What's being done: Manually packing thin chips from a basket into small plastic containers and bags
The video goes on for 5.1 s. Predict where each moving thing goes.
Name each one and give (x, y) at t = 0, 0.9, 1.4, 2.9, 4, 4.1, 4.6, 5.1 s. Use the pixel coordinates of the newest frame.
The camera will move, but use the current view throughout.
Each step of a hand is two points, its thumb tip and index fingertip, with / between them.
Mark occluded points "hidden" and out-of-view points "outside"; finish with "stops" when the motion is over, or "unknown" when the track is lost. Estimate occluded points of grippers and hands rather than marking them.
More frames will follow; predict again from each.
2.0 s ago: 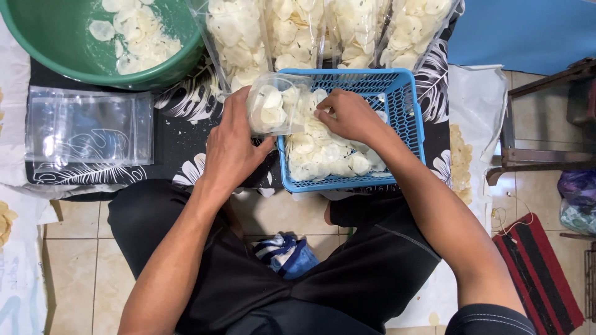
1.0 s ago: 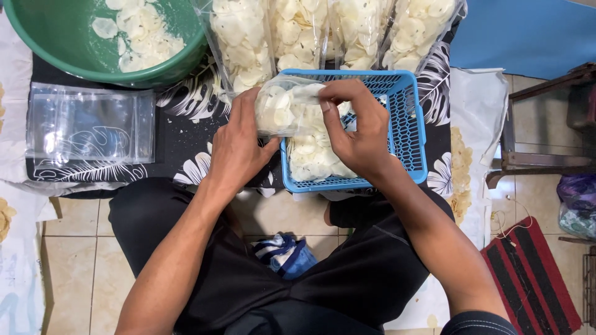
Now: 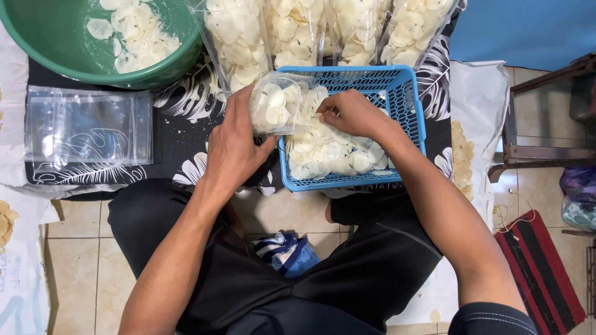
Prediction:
thin white chip: hidden hidden hidden hidden (328, 77) (316, 83) hidden hidden
right hand: (326, 117)/(323, 114) (327, 82)/(330, 78) (311, 94)/(302, 89) (311, 130)/(310, 110) (334, 86)/(341, 73) (325, 99)/(328, 87) (322, 124)/(326, 111) (348, 100)/(341, 94)

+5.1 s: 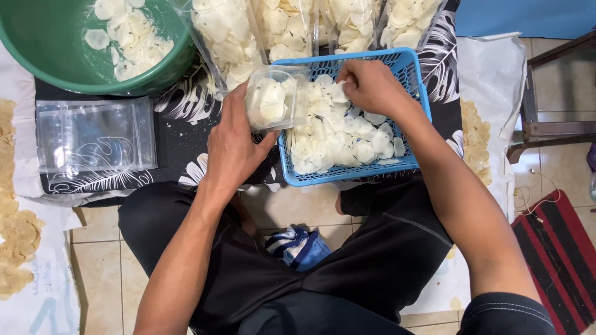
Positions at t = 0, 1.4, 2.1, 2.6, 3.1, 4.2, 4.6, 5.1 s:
thin white chip: hidden hidden hidden hidden hidden hidden (326, 69) (303, 80)
right hand: (348, 87)/(342, 81) (310, 85)/(308, 65) (342, 102)/(343, 81) (332, 99)/(328, 91) (344, 118)/(346, 118) (323, 116)/(327, 103) (340, 72)/(337, 73) (301, 99)/(289, 89)

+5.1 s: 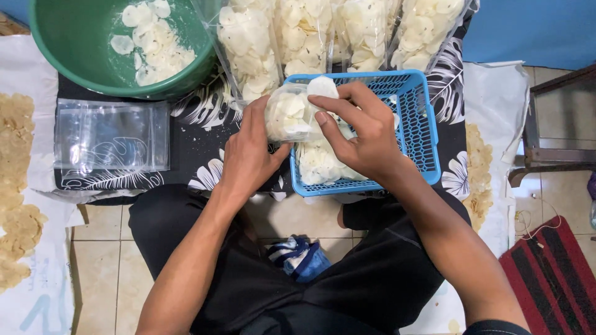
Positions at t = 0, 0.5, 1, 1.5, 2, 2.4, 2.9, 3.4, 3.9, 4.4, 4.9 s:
clear plastic bag of chips: (292, 114) (292, 114) (292, 114) (269, 106) (276, 112) (278, 112) stops
thin white chip: hidden hidden hidden hidden hidden hidden hidden hidden hidden (338, 81) (309, 95)
left hand: (288, 144)/(270, 95) (288, 143)/(271, 96) (291, 146)/(271, 95) (277, 137)/(246, 100) (291, 148)/(254, 101) (289, 146)/(256, 102) stops
right hand: (318, 108)/(308, 98) (323, 106)/(315, 106) (318, 112)/(298, 108) (363, 84)/(358, 78) (310, 136)/(302, 112) (344, 114)/(343, 110) (347, 142)/(347, 127) (336, 128)/(334, 119) (325, 134)/(324, 129) (355, 75)/(347, 69) (318, 102)/(311, 92)

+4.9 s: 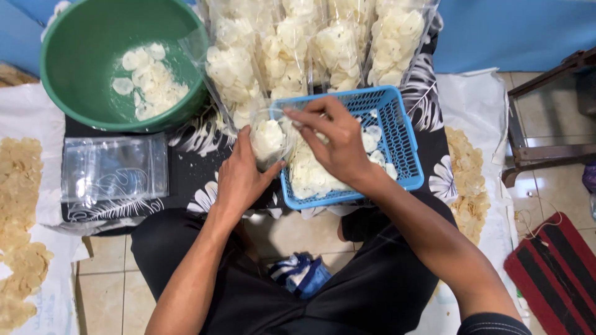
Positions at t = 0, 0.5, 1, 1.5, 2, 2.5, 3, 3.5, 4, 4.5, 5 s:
clear plastic bag of chips: (270, 138) (275, 137) (274, 141) (278, 135) (264, 106) (264, 100) (266, 111) (266, 112) (265, 119) (270, 124) (265, 123)
left hand: (280, 166)/(250, 129) (282, 166)/(251, 126) (279, 162)/(253, 127) (279, 159)/(258, 115) (273, 141)/(256, 81) (268, 135)/(255, 86) (265, 142)/(254, 94) (261, 143)/(253, 96) (260, 147)/(254, 101) (259, 157)/(255, 108) (258, 152)/(253, 104)
right hand: (296, 122)/(288, 113) (302, 116)/(286, 107) (282, 157)/(282, 130) (281, 163)/(279, 133) (325, 68)/(324, 61) (313, 130)/(311, 105) (318, 113)/(309, 100) (315, 119)/(318, 120) (306, 107)/(304, 104) (285, 105)/(288, 102) (290, 109)/(274, 91)

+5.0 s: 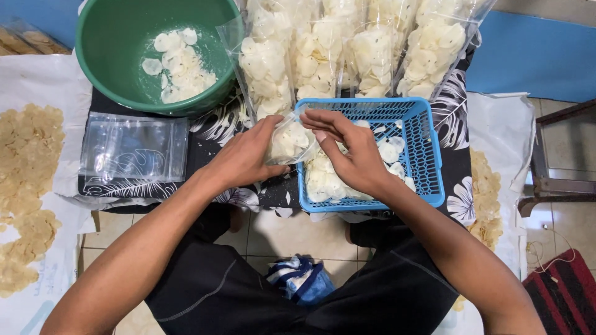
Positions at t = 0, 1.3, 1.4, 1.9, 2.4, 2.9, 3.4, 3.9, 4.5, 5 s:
clear plastic bag of chips: (291, 140) (287, 137) (287, 137) (286, 138) (288, 139) (288, 143) (288, 147) (287, 149) (288, 147) (274, 153)
thin white chip: hidden hidden hidden (318, 131) (313, 126) (300, 134) hidden hidden hidden hidden
left hand: (280, 168)/(281, 119) (277, 166)/(277, 118) (276, 166)/(277, 118) (276, 167)/(277, 120) (277, 172)/(275, 118) (278, 173)/(276, 123) (279, 176)/(278, 123) (272, 173)/(283, 126) (267, 173)/(285, 123) (259, 175)/(271, 132)
right hand: (321, 132)/(307, 112) (336, 153)/(324, 136) (329, 161)/(318, 146) (329, 137)/(326, 132) (325, 133)/(323, 127) (313, 131)/(307, 125) (299, 129)/(298, 133) (304, 145)/(293, 148) (313, 162)/(292, 163) (298, 165)/(297, 169)

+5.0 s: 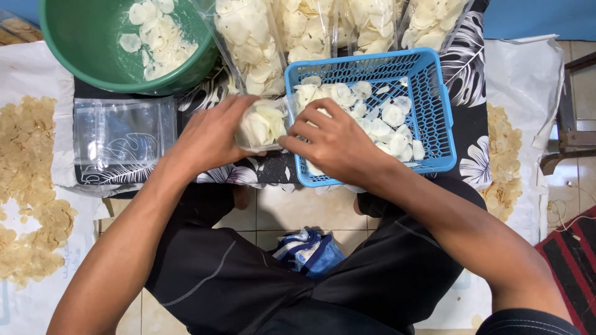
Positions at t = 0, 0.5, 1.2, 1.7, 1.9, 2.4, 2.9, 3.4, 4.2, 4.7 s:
clear plastic bag of chips: (264, 125) (278, 136) (274, 117) (273, 116) (274, 117) (274, 119) (276, 120) (277, 123) (271, 126) (270, 127)
small bunch of white chips: hidden hidden hidden hidden hidden hidden (317, 77) (277, 113) hidden hidden
left hand: (251, 149)/(260, 100) (250, 150)/(262, 113) (263, 141)/(250, 115) (262, 140)/(249, 116) (261, 140)/(249, 115) (253, 144)/(248, 113) (257, 144)/(253, 109) (257, 150)/(255, 112) (261, 151)/(257, 110) (262, 152)/(261, 112)
right hand: (290, 137)/(289, 141) (353, 85)/(348, 72) (315, 106)/(319, 89) (321, 114)/(299, 90) (326, 113)/(303, 107) (329, 123)/(313, 119) (329, 76)/(324, 58) (291, 111)/(289, 112) (282, 115)/(270, 114) (292, 150)/(276, 125)

